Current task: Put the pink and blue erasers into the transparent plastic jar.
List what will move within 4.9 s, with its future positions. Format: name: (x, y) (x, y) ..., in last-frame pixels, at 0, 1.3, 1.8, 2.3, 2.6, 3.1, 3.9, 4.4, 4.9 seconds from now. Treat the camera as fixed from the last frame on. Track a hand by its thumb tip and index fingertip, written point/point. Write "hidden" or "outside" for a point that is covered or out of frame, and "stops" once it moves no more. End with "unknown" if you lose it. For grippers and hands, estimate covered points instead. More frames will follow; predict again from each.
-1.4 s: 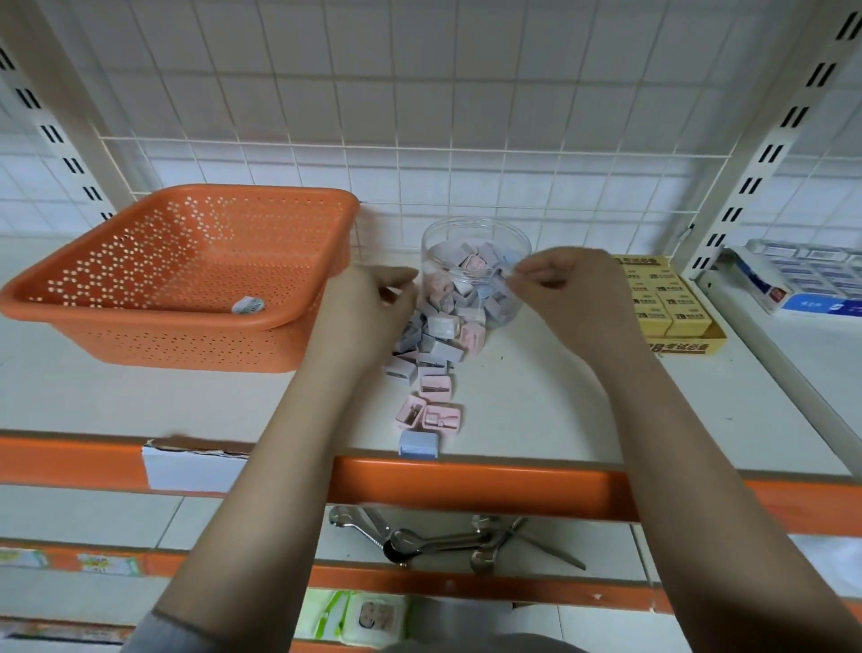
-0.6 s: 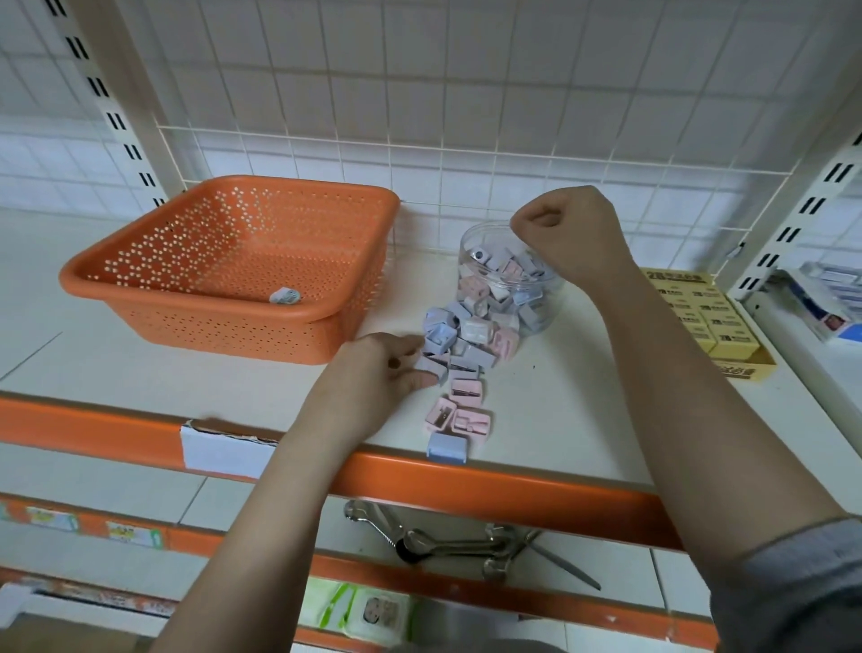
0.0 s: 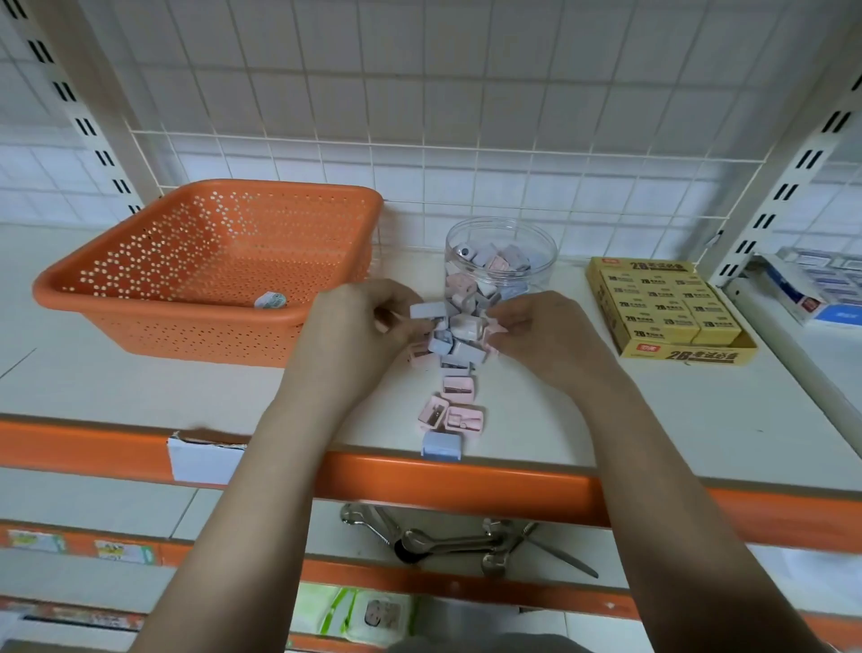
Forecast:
pink eraser: (494, 331) (546, 235) (522, 251) (513, 270) (513, 270) (513, 270) hidden hidden hidden
pink eraser: (434, 411) (434, 411) (436, 404) (439, 397) (435, 397) (413, 343) (477, 225) hidden hidden
pink eraser: (465, 419) (465, 419) (465, 419) (465, 419) (465, 419) (465, 419) (542, 369) (593, 371) (542, 235)
left hand: (428, 321)/(421, 309) (463, 317)/(467, 319) (449, 411)/(440, 397) (465, 408)/(447, 395) (454, 409)/(439, 392) (429, 348)/(432, 324) (490, 228)/(479, 193) (490, 241)/(494, 222) (439, 346)/(456, 335)
right hand: (492, 333)/(484, 310) (542, 231)/(560, 231) (522, 241)/(541, 237) (515, 297)/(516, 293) (510, 350)/(511, 340) (458, 421)/(452, 388) (529, 369)/(527, 369) (579, 365)/(572, 366) (532, 220)/(545, 220)

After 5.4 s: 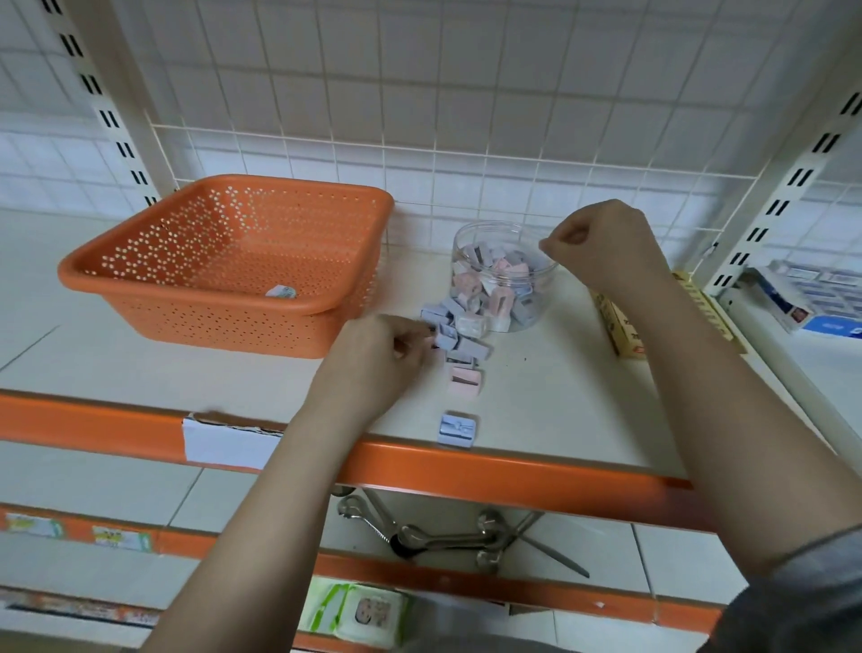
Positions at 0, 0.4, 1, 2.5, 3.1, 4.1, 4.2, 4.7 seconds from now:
blue eraser: (446, 338) (445, 331) (432, 313) (512, 247) stops
blue eraser: (457, 429) (457, 429) (457, 429) (562, 255) (538, 257) stops
pink eraser: (429, 349) (429, 349) (429, 349) (429, 349) (429, 344) (482, 222) (483, 225) (473, 242)
left hand: (424, 342)/(435, 329) (457, 345)/(452, 305) (439, 329)/(441, 289) (471, 255)/(477, 250) (439, 349)/(442, 337) (483, 224)/(479, 203) (486, 227)/(483, 207) (459, 218)/(460, 210)
right hand: (545, 238)/(550, 247) (531, 338)/(527, 339) (454, 435)/(446, 411) (558, 254)/(563, 251) (535, 233)/(531, 227) (507, 379)/(507, 371) (504, 387)/(504, 378) (468, 391)/(474, 364)

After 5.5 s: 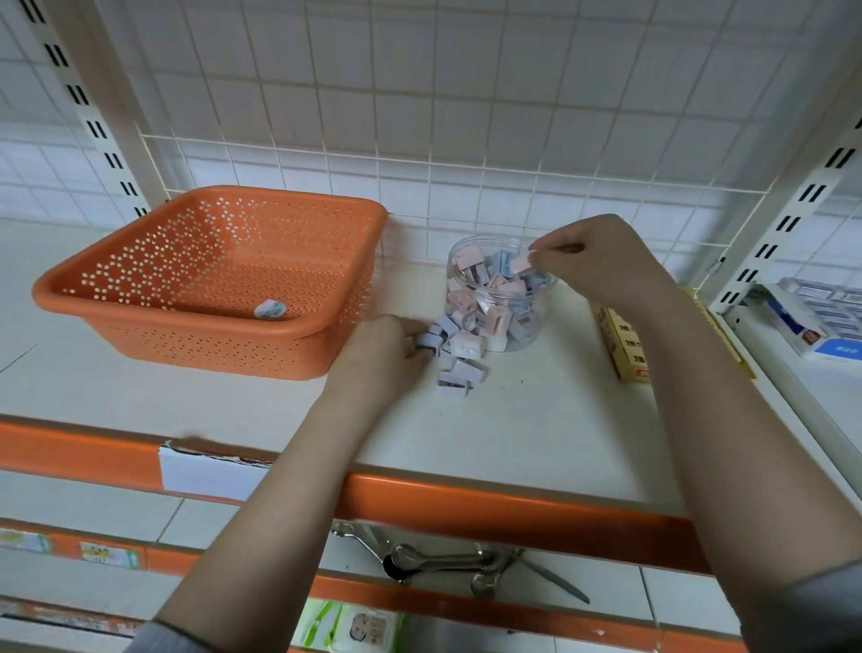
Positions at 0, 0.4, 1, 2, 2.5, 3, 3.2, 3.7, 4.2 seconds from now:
blue eraser: (430, 342) (429, 345) (448, 304) hidden hidden hidden hidden hidden hidden
whitish eraser: (466, 345) (466, 345) (466, 345) (470, 343) (505, 286) (527, 257) (530, 280) stops
pale blue eraser: (451, 385) (451, 385) (451, 385) (451, 385) (451, 385) (456, 384) (452, 365) (473, 260) hidden
left hand: (423, 349)/(440, 331) (424, 344)/(428, 319) (461, 302)/(447, 305) (422, 367)/(434, 344) (435, 376)/(432, 354) (446, 393)/(455, 366) (440, 372)/(452, 344) (467, 256)/(482, 242) (423, 296)/(430, 300)
right hand: (534, 256)/(524, 254) (528, 257)/(539, 268) (552, 328)/(545, 336) (478, 338)/(478, 316) (516, 284)/(521, 277) (534, 242)/(539, 245) (563, 242)/(557, 247) (580, 324)/(572, 330) (478, 364)/(485, 342)

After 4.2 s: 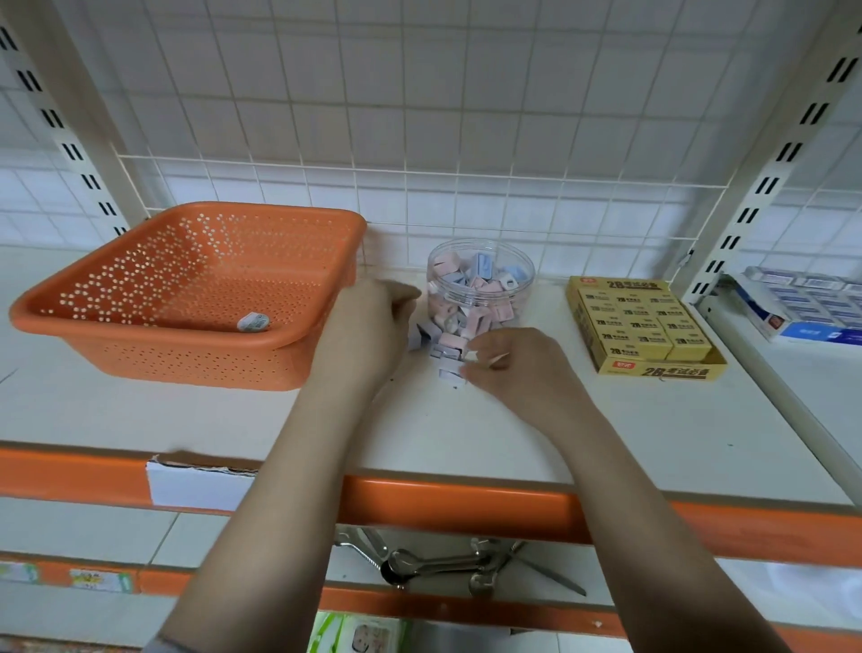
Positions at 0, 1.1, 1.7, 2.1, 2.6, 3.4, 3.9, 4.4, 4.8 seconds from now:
pale blue eraser: (453, 369) (476, 257) hidden hidden hidden hidden hidden hidden hidden
blue eraser: (414, 337) (398, 333) (429, 269) hidden hidden hidden hidden hidden hidden
pale blue eraser: (446, 353) (446, 353) (446, 353) (446, 353) (446, 353) (488, 370) (531, 343) (495, 251) (501, 261)
blue eraser: (430, 329) (430, 329) (430, 329) (430, 329) (430, 329) (427, 329) (430, 332) (417, 346) (445, 283)
left hand: (402, 300)/(410, 305) (400, 336)/(399, 346) (438, 276)/(434, 243) (513, 250)/(494, 226) (404, 300)/(413, 287) (420, 330)/(411, 311) (430, 334)/(415, 343) (412, 348)/(404, 348) (451, 291)/(433, 297)
right hand: (460, 364)/(466, 343) (473, 245)/(487, 249) (538, 257)/(531, 273) (541, 349)/(535, 357) (464, 354)/(458, 333) (476, 383)/(486, 370) (520, 352)/(526, 340) (492, 256)/(492, 238) (534, 262)/(526, 256)

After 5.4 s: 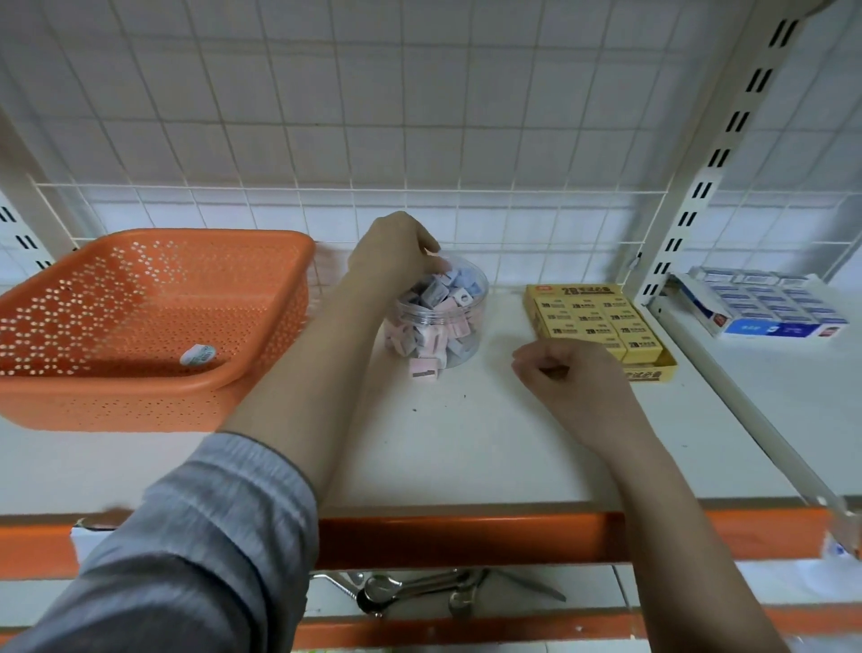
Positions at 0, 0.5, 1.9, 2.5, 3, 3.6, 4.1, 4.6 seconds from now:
pink eraser: (424, 368) (424, 364) (449, 293) hidden hidden hidden hidden hidden
transparent plastic jar: (436, 312) (436, 312) (436, 312) (455, 307) (456, 309) (471, 303) stops
left hand: (450, 263)/(438, 247) (362, 348)/(370, 366) (352, 384)/(362, 381) (363, 366)/(375, 358) (390, 356)/(398, 345) (480, 322)/(467, 278) (530, 336)/(512, 279) (606, 357)/(592, 325)
right hand: (519, 362)/(511, 359) (437, 365)/(420, 347) (445, 296)/(443, 299) (477, 311)/(467, 305) (574, 346)/(577, 313) (627, 359)/(614, 335) (715, 327)/(702, 318) (758, 337)/(748, 303)

